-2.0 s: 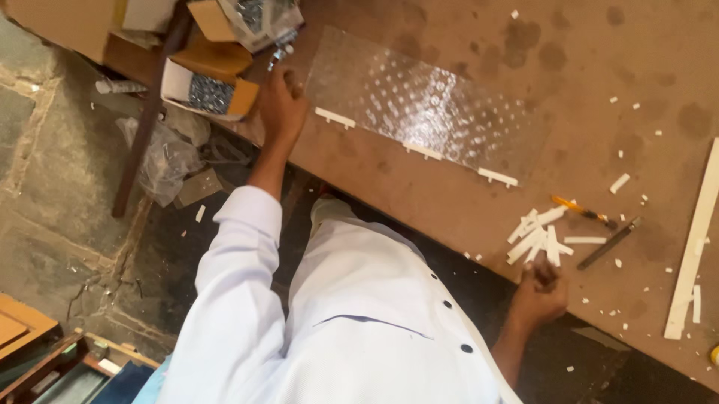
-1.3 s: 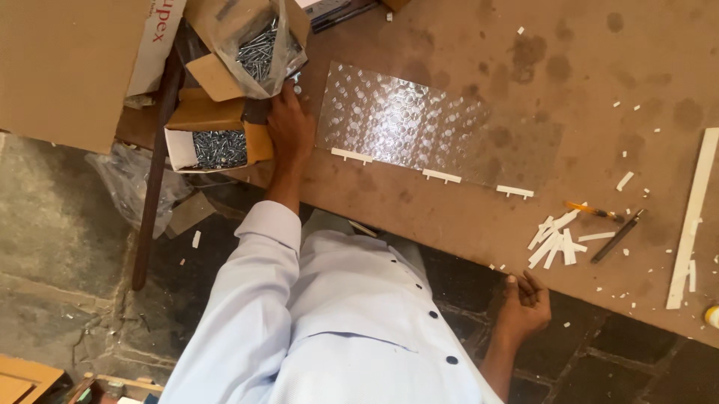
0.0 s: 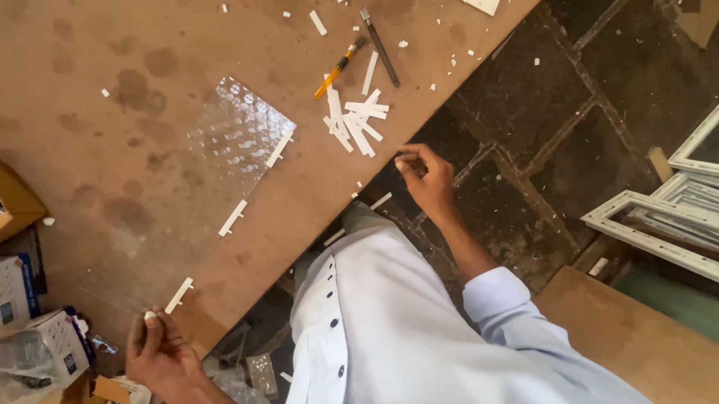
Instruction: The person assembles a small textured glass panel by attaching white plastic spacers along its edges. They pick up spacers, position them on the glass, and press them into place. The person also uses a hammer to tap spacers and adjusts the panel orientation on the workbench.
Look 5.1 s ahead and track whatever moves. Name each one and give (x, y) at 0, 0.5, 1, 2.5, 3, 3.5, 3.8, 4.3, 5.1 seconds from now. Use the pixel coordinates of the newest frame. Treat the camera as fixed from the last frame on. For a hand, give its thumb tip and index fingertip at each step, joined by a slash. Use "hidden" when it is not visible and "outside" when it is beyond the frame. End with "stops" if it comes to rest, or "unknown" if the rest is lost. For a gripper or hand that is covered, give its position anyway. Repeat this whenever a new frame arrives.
small round white cap: (149, 316) (190, 274) (194, 265) outside outside outside (198, 402) (235, 357) (308, 240)
left hand: (149, 318)/(144, 312) (195, 281)/(181, 271) (203, 263)/(199, 248) (216, 400)/outside outside (219, 392)/(203, 386) (231, 378)/(220, 368) (261, 340)/(246, 334) (313, 249)/(305, 238)
right hand: (400, 163)/(402, 149) (404, 134)/(408, 123) (407, 116)/(410, 103) (228, 380)/(214, 383) outside (213, 393)/(206, 392) (223, 386)/(218, 387) (254, 340)/(232, 339) (318, 236)/(309, 235)

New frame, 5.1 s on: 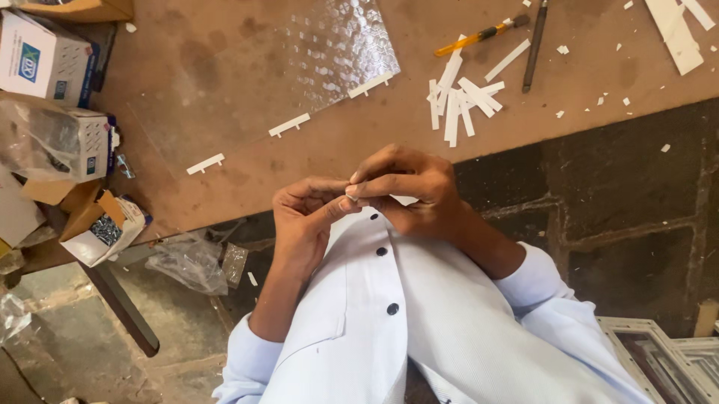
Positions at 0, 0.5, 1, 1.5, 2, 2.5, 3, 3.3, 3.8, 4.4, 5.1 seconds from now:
small round white cap: (353, 194) (369, 187) (358, 180) (392, 143) (395, 124) (389, 117) (390, 114) stops
left hand: (348, 201)/(347, 187) (361, 197)/(357, 177) (348, 184)/(344, 167) (313, 144)/(304, 127) (273, 106)/(247, 76) (285, 134)/(258, 107) (279, 144)/(250, 122) (273, 117)/(238, 79) (261, 102)/(212, 50) (224, 176)/(188, 172) (230, 155)/(221, 168)
right hand: (361, 194)/(355, 190) (372, 194)/(369, 179) (359, 186)/(361, 172) (396, 151)/(400, 138) (398, 130)/(402, 121) (391, 122)/(394, 113) (395, 122)/(396, 109) (394, 121)/(400, 112) (398, 122)/(402, 107) (352, 70)/(339, 13) (352, 56)/outside

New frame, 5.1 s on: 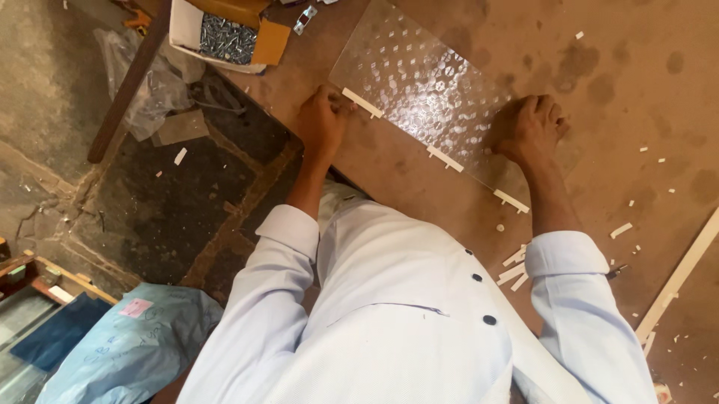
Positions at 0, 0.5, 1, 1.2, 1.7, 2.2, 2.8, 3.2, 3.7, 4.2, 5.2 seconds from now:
textured glass panel with white clips: (452, 110) (452, 110) (452, 110) (452, 110) (452, 110) (456, 108) (455, 106) (451, 110) (473, 126) (483, 146) (442, 137)
left hand: (354, 100)/(335, 98) (357, 104)/(339, 104) (354, 107)/(338, 108) (353, 106)/(336, 107) (352, 105)/(345, 102) (351, 101)/(344, 100) (352, 96)/(345, 95) (344, 91)/(337, 91) (329, 91)/(324, 90) (418, 80)/(466, 26) (379, 89)/(390, 85)
right hand: (490, 150)/(530, 99) (494, 144)/(527, 92) (503, 140)/(556, 87) (530, 166)/(599, 127) (528, 194)/(567, 193) (532, 187)/(560, 194) (540, 188)/(553, 188) (525, 203)/(530, 208) (546, 227)/(559, 235) (529, 250)/(539, 259) (502, 211)/(510, 212)

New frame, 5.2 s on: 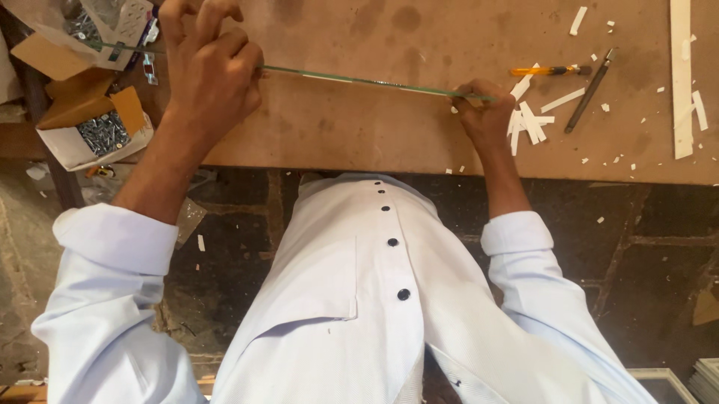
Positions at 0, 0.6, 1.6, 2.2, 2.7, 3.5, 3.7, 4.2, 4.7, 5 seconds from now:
textured glass panel with white clips: (309, 74) (305, 77) (303, 70) (303, 69) (305, 63) (298, 82) (295, 86) (293, 92) (286, 104) (280, 119)
left hand: (238, 76)/(242, 66) (244, 79)/(250, 74) (254, 64)/(245, 59) (259, 68)/(253, 63) (261, 62)/(255, 52) (254, 84)/(258, 87) (245, 94)/(255, 92) (248, 99)/(258, 95) (217, 118)/(227, 112) (201, 133)/(209, 128)
right hand: (453, 94)/(460, 89) (448, 84)/(451, 83) (465, 111)/(471, 98) (463, 117)/(474, 103) (464, 121)/(476, 108) (475, 118)/(485, 107) (510, 113)/(524, 100) (588, 128)/(602, 122) (636, 135)/(656, 129) (668, 149)/(693, 144)

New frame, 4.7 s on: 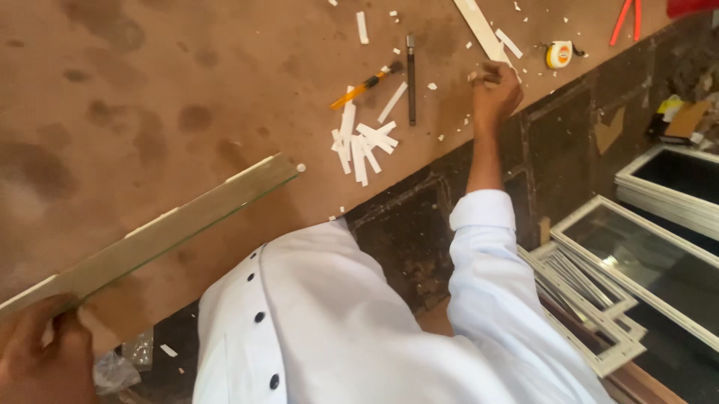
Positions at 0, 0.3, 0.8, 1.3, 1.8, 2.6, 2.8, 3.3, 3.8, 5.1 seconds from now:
textured glass panel with white clips: (135, 249) (143, 255) (140, 253) (132, 264) (113, 285) (110, 283) (112, 281) (130, 282) (134, 287) (133, 290)
short white plastic strip: hidden (508, 67) (513, 48) (434, 6) (295, 124) (299, 159) (298, 161) (304, 160) (307, 159) (288, 136)
left hand: (65, 322)/(71, 310) (62, 338)/(67, 327) (55, 341)/(60, 320) (91, 319)/(97, 308) (108, 312)/(121, 311) (105, 312)/(123, 311) (106, 309)/(124, 312) (116, 317)/(138, 322) (127, 316)/(144, 327) (129, 316)/(147, 326)
right hand: (476, 76)/(487, 65) (507, 71)/(523, 59) (510, 63)/(527, 50) (426, 36)/outside (296, 120)/(284, 110) (309, 152)/(300, 156) (308, 156)/(301, 161) (322, 159)/(317, 160) (326, 156)/(320, 159) (289, 128)/(282, 123)

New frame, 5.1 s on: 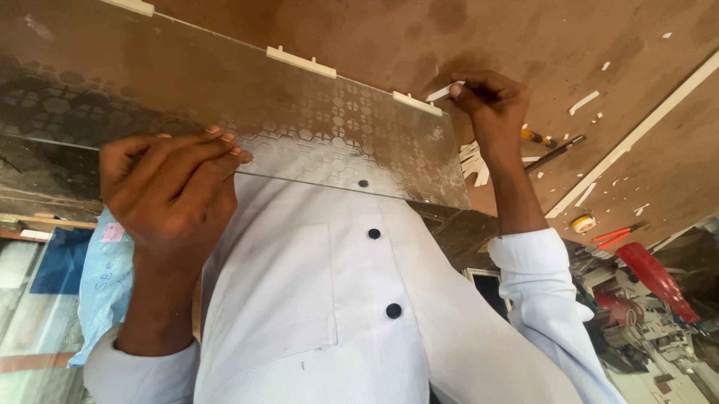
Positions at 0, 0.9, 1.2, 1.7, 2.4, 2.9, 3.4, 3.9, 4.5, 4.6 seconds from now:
textured glass panel with white clips: (253, 110) (246, 109) (248, 107) (246, 101) (238, 99) (236, 101) (233, 98) stops
short white plastic strip: (443, 92) (410, 88) (415, 94) (422, 118) hidden hidden hidden hidden hidden hidden
left hand: (227, 132)/(235, 158) (236, 128)/(240, 154) (233, 124)/(239, 151) (231, 121)/(239, 148) (236, 126)/(242, 153) (235, 127)/(242, 152) (233, 125)/(241, 150) (236, 122)/(242, 148) stops
right hand: (453, 89)/(454, 79) (416, 79)/(410, 68) (428, 89)/(429, 79) (433, 128)/(422, 124) (429, 131)/(418, 120) (427, 122)/(420, 112) (431, 125)/(421, 122) (427, 131)/(414, 124) (432, 129)/(415, 123) (430, 126)/(415, 121)

